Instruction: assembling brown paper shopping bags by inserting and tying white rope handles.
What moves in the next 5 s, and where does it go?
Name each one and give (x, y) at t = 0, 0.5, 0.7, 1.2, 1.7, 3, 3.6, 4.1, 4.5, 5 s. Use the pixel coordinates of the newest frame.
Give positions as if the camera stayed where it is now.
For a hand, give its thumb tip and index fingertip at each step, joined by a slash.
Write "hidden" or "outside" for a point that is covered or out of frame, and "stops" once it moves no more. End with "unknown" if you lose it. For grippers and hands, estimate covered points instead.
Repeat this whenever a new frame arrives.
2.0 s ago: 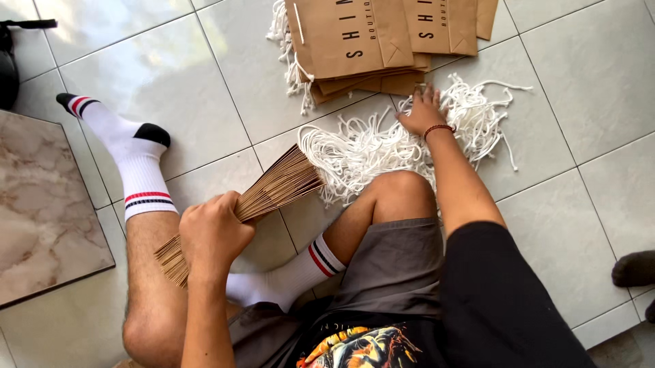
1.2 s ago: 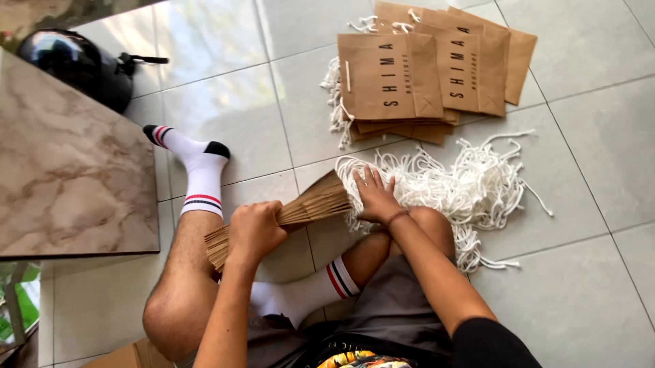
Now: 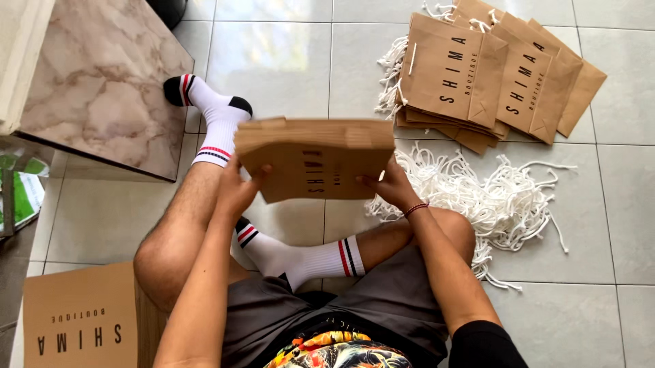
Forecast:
stack of flat brown paper bags: (315, 158) (309, 169) (311, 170) (335, 173) stops
pile of white ropes: (476, 196) (476, 196) (471, 191) (466, 185) (463, 192) stops
left hand: (271, 166)/(255, 148) (275, 156)/(263, 146) (275, 160)/(263, 151) (298, 173)/(278, 161) (220, 182)/(210, 163) (175, 220)/(162, 207) (200, 243)/(179, 233) (309, 182)/(291, 153) (290, 187)/(279, 168) (287, 186)/(286, 174)
right hand: (363, 180)/(372, 158) (347, 170)/(357, 179) (380, 183)/(383, 187) (449, 183)/(481, 176) (483, 205)/(489, 199) outside (465, 221)/(473, 210) (398, 186)/(400, 178) (404, 174)/(413, 164) (405, 183)/(406, 167)

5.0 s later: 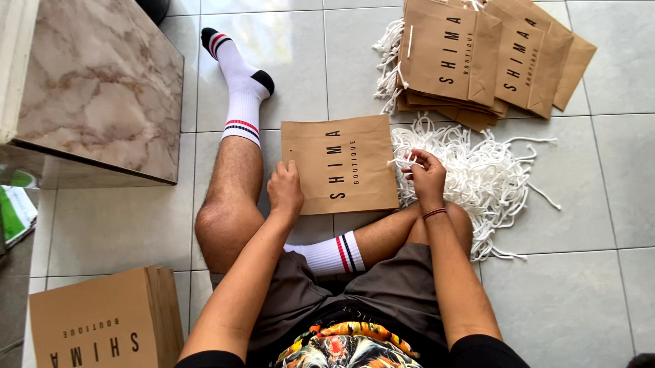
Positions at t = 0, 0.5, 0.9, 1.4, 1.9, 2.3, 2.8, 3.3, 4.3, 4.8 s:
brown SHIMA paper bag: (340, 165) (340, 165) (343, 170) (342, 164) (344, 173) (345, 170) (344, 177) (346, 180) (350, 169) (350, 169)
left hand: (293, 181)/(291, 169) (290, 185)/(286, 162) (293, 173)/(288, 163) (312, 168)/(308, 159) (300, 179)/(290, 179) (294, 184)/(284, 153) (291, 196)/(283, 162) (298, 199)/(285, 163) (326, 198)/(329, 191) (319, 194)/(314, 183)
right hand: (412, 168)/(412, 153) (435, 148)/(436, 140) (381, 181)/(386, 164) (297, 185)/(322, 161) (409, 160)/(411, 144) (413, 159)/(411, 155) (405, 174)/(400, 167) (410, 159)/(412, 155) (330, 202)/(326, 186) (323, 195)/(323, 190)

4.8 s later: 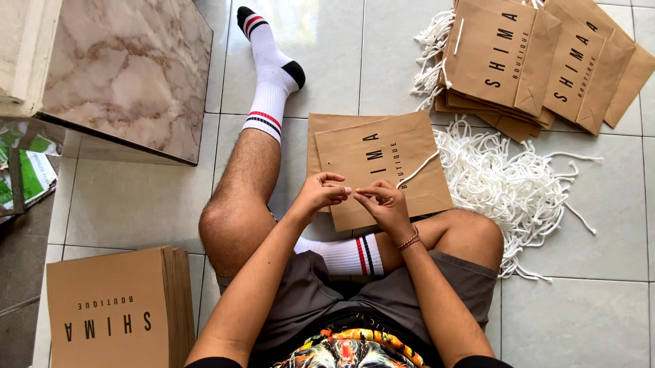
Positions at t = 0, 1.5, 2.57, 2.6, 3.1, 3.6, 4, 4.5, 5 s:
white rope handle: (409, 177) (409, 178) (390, 172) (390, 172) (325, 172) (346, 205) (346, 205) (345, 179) (350, 199)
left hand: (349, 192)/(343, 180) (340, 186)/(330, 169) (331, 173)/(330, 166) (330, 173)/(331, 166) (308, 153)/(313, 150) (340, 193)/(339, 177) (336, 175)/(336, 168) (340, 178)/(340, 182) (347, 180)/(346, 177)
right hand: (355, 195)/(356, 190) (355, 187)/(355, 188) (339, 177)/(330, 167) (340, 178)/(330, 168) (342, 185)/(338, 176) (342, 193)/(345, 181) (358, 181)/(349, 181) (343, 179)/(343, 181) (353, 172)/(351, 172)

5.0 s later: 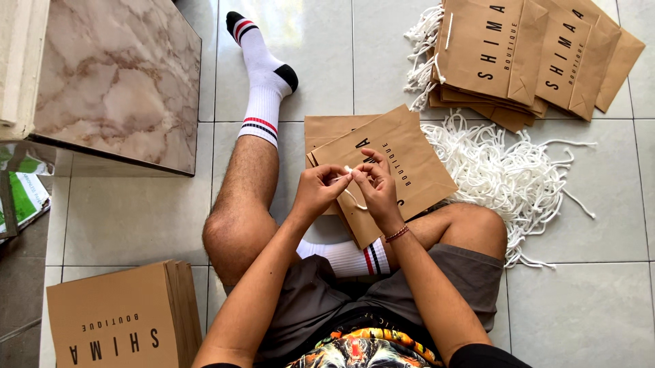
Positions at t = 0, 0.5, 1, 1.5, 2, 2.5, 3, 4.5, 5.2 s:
white rope handle: (353, 198) (344, 199) (383, 156) (369, 176) (373, 169) (367, 174) (371, 177) stops
left hand: (349, 179)/(347, 177) (344, 173)/(342, 170) (317, 180)/(306, 178) (332, 179)/(325, 163) (355, 190)/(357, 183) (346, 192)/(336, 176) (330, 195)/(329, 189) (347, 199)/(340, 188) (343, 194)/(341, 193)
right hand: (355, 171)/(352, 172) (350, 173)/(349, 168) (450, 148)/(454, 135) (354, 196)/(355, 190) (355, 197)/(356, 175) (350, 194)/(349, 191) stops

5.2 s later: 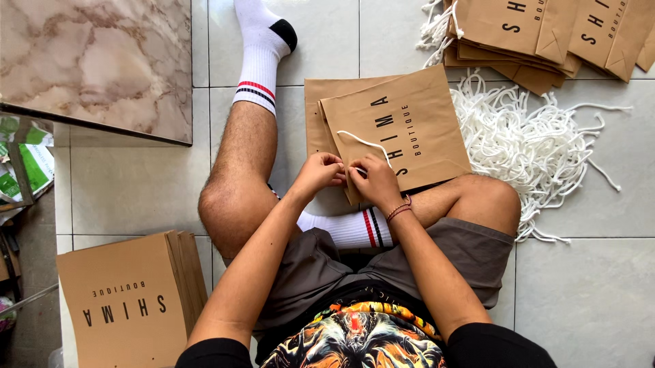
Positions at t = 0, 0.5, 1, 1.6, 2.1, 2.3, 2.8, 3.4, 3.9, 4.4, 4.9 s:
brown SHIMA paper bag: (395, 134) (395, 133) (397, 131) (394, 130) (393, 131) (393, 131) (393, 131) (393, 131) (393, 131) (388, 122) (371, 140)
white rope handle: (377, 146) (376, 147) (374, 141) (371, 141) (343, 152) (343, 152) (343, 147) (340, 145) (339, 143) (341, 130) (296, 126)
left hand: (344, 165)/(342, 163) (348, 170)/(348, 170) (341, 164)/(340, 164) (340, 155)/(344, 153) (350, 164)/(347, 140) (351, 166)/(353, 147) (354, 164)/(354, 163) (352, 165)/(354, 159) (352, 161)/(352, 158) (340, 150)/(335, 133) (317, 144)/(313, 133)
right hand: (350, 169)/(352, 166) (357, 171)/(350, 167) (357, 169)/(348, 161) (358, 168)/(350, 157) (352, 169)/(353, 142) (357, 165)/(357, 151) (356, 162)/(353, 159) (361, 154)/(358, 153) (362, 153)/(360, 153) (461, 122)/(459, 112) (451, 148)/(449, 142)

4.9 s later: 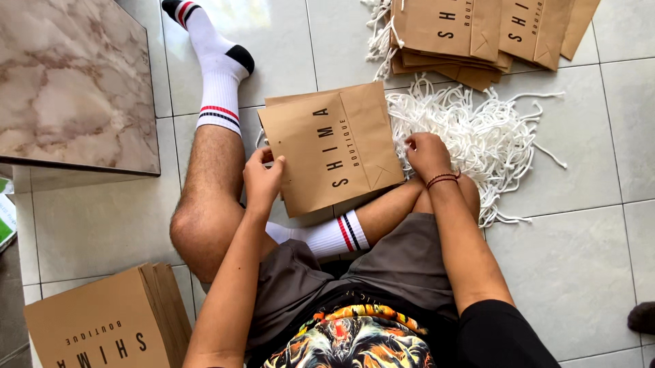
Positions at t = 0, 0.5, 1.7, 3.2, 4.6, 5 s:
brown SHIMA paper bag: (332, 148) (343, 150) (342, 148) (347, 146) (359, 144) (346, 144)
white rope handle: hidden (426, 127) (361, 161) (363, 168) (281, 149) (311, 167)
left hand: (281, 158)/(276, 148) (296, 169)/(287, 152) (315, 172)/(316, 166) (291, 159)/(288, 151) (260, 136)/(264, 130) (305, 161)/(297, 146)
right hand: (408, 148)/(406, 143) (426, 123)/(440, 116) (323, 180)/(321, 162) (298, 149)/(300, 148) (312, 165)/(302, 152) (307, 160)/(304, 151)

